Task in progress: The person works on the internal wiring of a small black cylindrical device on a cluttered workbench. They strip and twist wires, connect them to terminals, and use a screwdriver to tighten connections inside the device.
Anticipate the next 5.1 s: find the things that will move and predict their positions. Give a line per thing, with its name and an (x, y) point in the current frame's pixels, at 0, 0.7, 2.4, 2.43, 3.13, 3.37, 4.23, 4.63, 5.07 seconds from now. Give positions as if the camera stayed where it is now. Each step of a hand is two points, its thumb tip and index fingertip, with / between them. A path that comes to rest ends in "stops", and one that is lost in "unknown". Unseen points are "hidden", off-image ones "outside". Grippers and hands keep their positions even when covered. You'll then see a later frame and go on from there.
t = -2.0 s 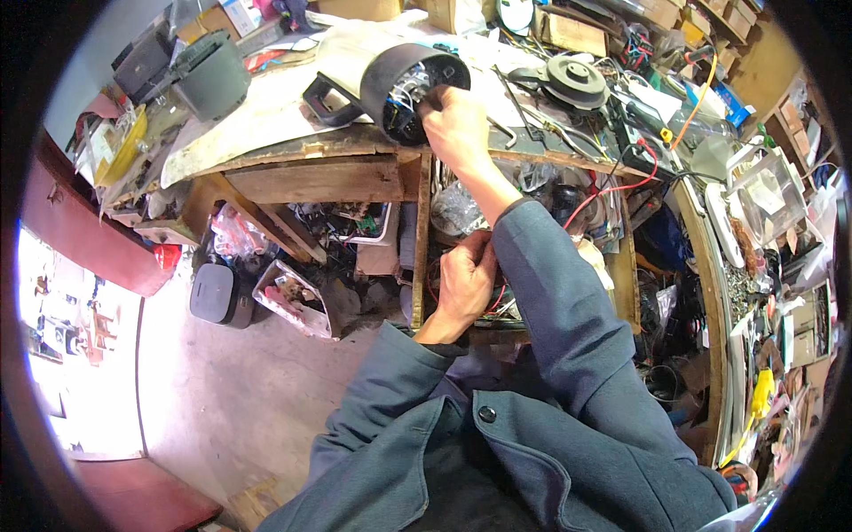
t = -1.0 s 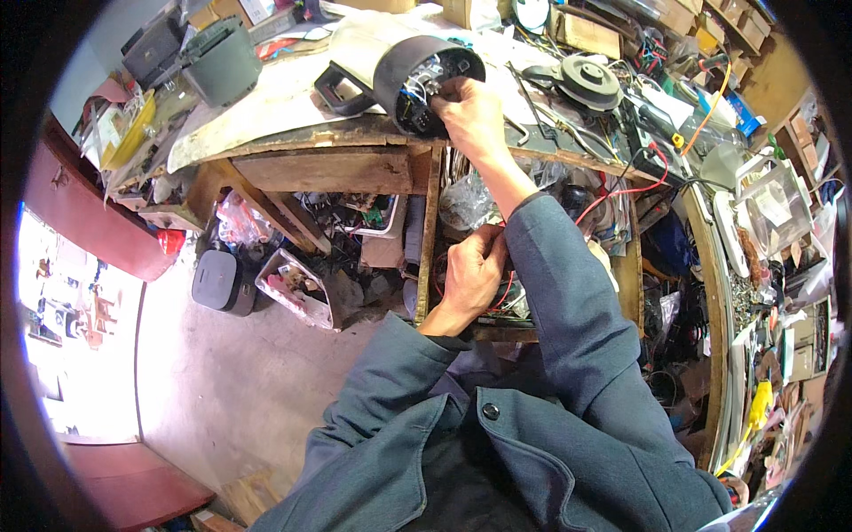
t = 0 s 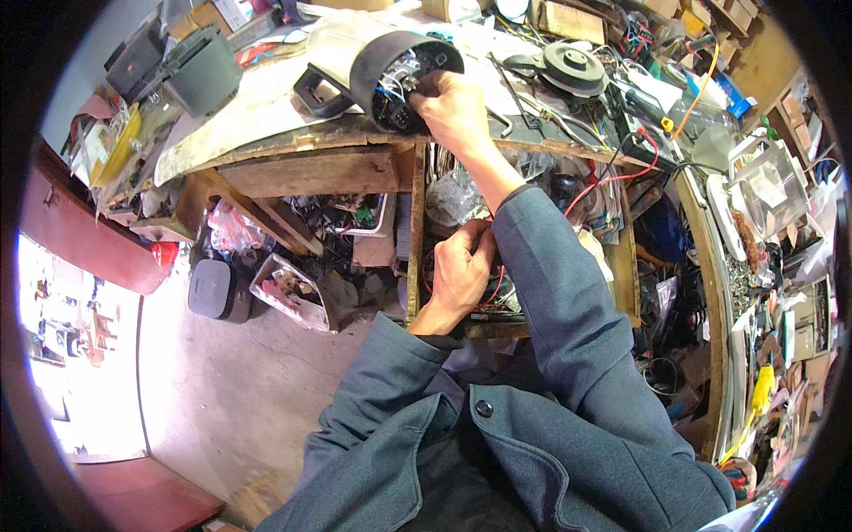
L-shaped metal socket wrench: (501, 120) (482, 105) (431, 104) (430, 104) (419, 105) (422, 106) (410, 101) (408, 99) (410, 110)
red test lead with probe: (501, 275) (507, 255) (515, 276) (515, 276) (511, 257) (513, 276) (503, 280) (513, 297) (513, 297)
left hand: (491, 231)/(493, 228) (494, 229)/(496, 233) (486, 227)/(485, 228) (486, 228)/(485, 229) (485, 227)/(488, 230) (486, 227)/(487, 229) (489, 231)/(491, 236) (469, 219)/(471, 214) (404, 129)/(390, 106)
right hand: (414, 99)/(417, 89) (495, 90)/(503, 90) (431, 106)/(430, 98) (429, 105)/(429, 98) (421, 102)/(424, 100) (425, 107)/(425, 106) (417, 97)/(420, 101) (412, 99)/(422, 99) (414, 102)/(408, 105)

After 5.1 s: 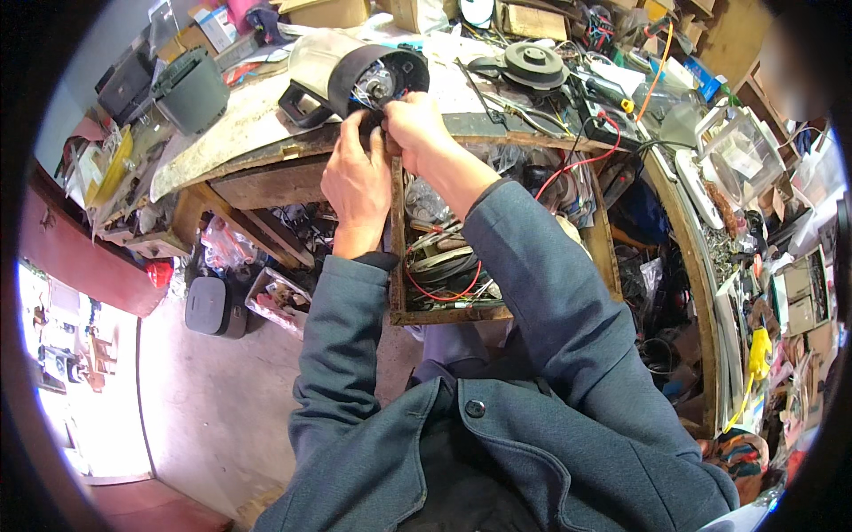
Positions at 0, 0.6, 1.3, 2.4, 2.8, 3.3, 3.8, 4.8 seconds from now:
left hand: (376, 133)/(362, 114) (366, 134)/(360, 121) (357, 138)/(356, 121) (373, 131)/(379, 113) (364, 133)/(372, 116) (370, 129)/(375, 114) (374, 126)/(378, 111) (375, 129)/(388, 103)
right hand: (385, 109)/(380, 112) (379, 108)/(381, 111) (372, 116)/(380, 103) (396, 111)/(393, 133) (385, 127)/(388, 115) (386, 117)/(379, 146) (393, 134)/(406, 116) (409, 140)/(403, 125)

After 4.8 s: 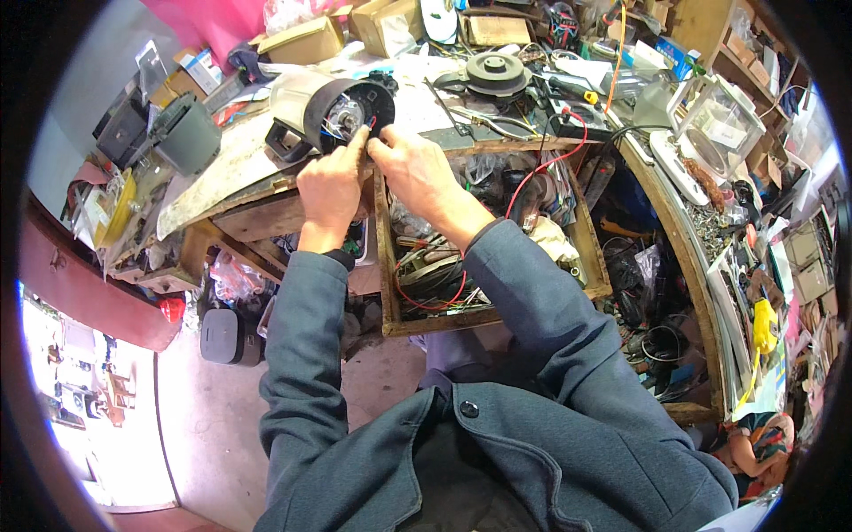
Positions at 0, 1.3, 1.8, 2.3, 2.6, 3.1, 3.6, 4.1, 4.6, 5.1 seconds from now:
L-shaped metal socket wrench: (369, 140) (366, 145) (365, 143) (361, 146) (365, 144) (360, 145) (362, 141) (365, 144) (370, 140) (389, 84)
left hand: (353, 155)/(363, 130) (357, 149)/(358, 135) (353, 155)/(363, 129) (357, 145)/(356, 136) (355, 151)/(362, 130) (357, 145)/(354, 138) (352, 148)/(356, 133) (361, 155)/(353, 142) (359, 135)/(372, 131) (359, 138)/(372, 133)
right hand: (385, 162)/(377, 149) (374, 134)/(381, 143) (382, 151)/(379, 145) (364, 139)/(365, 160) (384, 153)/(377, 142) (363, 137)/(366, 152) (369, 145)/(377, 125) (376, 152)/(375, 143) (380, 144)/(377, 132) (386, 98)/(400, 101)

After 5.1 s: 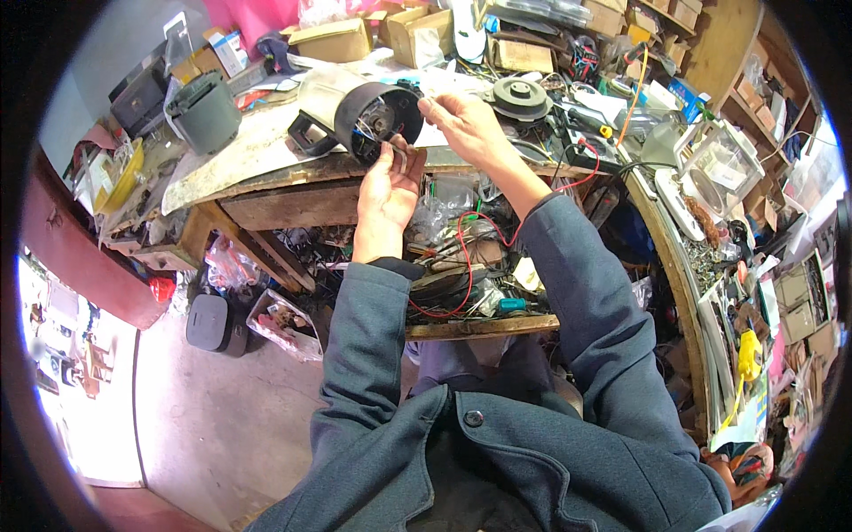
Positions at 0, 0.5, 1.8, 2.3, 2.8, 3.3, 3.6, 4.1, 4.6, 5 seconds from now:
L-shaped metal socket wrench: (422, 94) (395, 147) (399, 150) (403, 153) hidden hidden hidden (390, 145) (391, 149) (441, 133)
left hand: (383, 142)/(397, 139) (384, 149)/(391, 139) (445, 242)/(444, 239) (445, 242)/(444, 239) (449, 242)/(446, 240) (449, 243)/(448, 241) stops
right hand: (418, 107)/(429, 112) (387, 144)/(397, 145) (382, 155)/(390, 153) (380, 162)/(392, 158) (387, 156)/(400, 142) (388, 157)/(388, 149) (385, 159)/(388, 150) (391, 156)/(385, 141) (396, 163)/(391, 141) (448, 151)/(442, 127)

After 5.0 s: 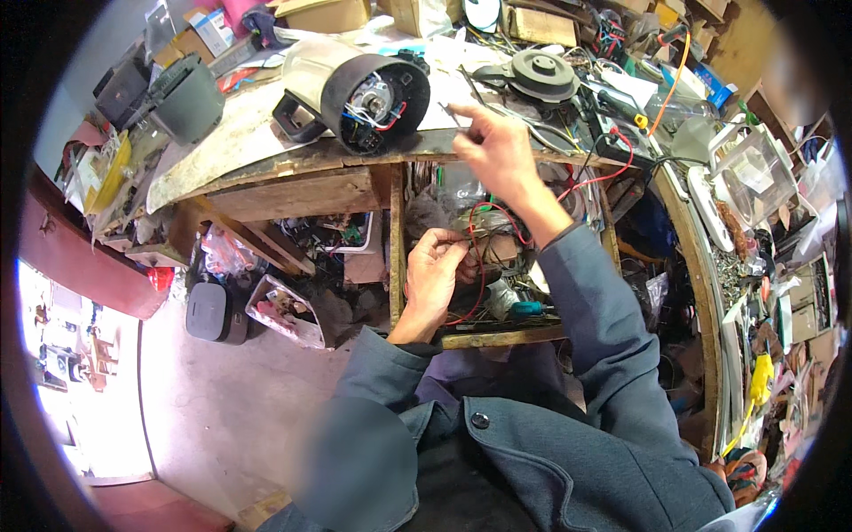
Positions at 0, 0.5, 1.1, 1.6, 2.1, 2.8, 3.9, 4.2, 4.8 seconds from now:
L-shaped metal socket wrench: (450, 114) (468, 73) hidden hidden hidden hidden hidden hidden hidden
right hand: (459, 135)/(451, 107) (484, 90)/(475, 89) (485, 76)/(479, 75) (488, 97)/(493, 96) (377, 116)/(395, 109) (376, 113)/(373, 112) (372, 125)/(382, 122) (373, 127)/(376, 125) (380, 120)/(381, 120)

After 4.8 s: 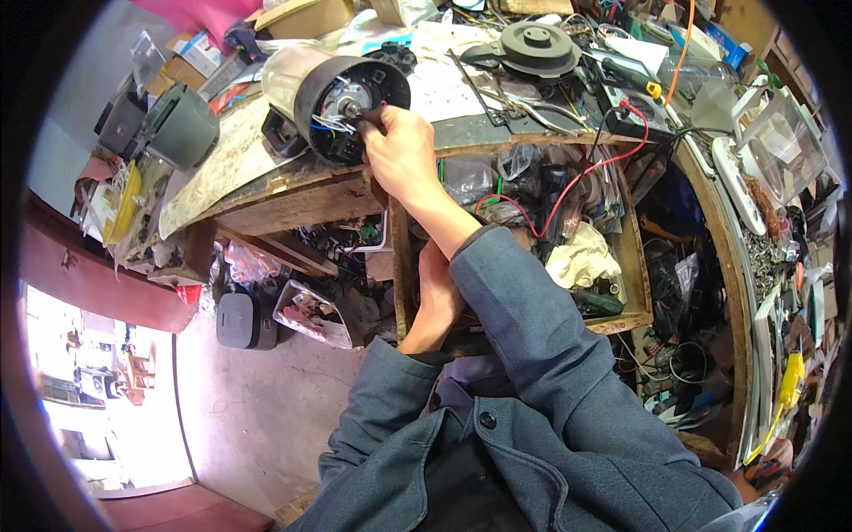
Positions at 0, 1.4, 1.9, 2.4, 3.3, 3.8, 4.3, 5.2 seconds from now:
left hand: (464, 240)/(468, 229) (473, 241)/(466, 220) (413, 232)/(418, 223) (423, 232)/(426, 228) (437, 232)/(440, 230) (443, 228)/(446, 225) (440, 229)/(445, 222) (443, 225)/(445, 213)
right hand: (365, 122)/(368, 122) (357, 134)/(364, 134) (405, 119)/(396, 112) (393, 152)/(382, 141) (390, 162)/(392, 158) (451, 104)/(451, 108) (375, 168)/(379, 163) (375, 166)/(383, 159)

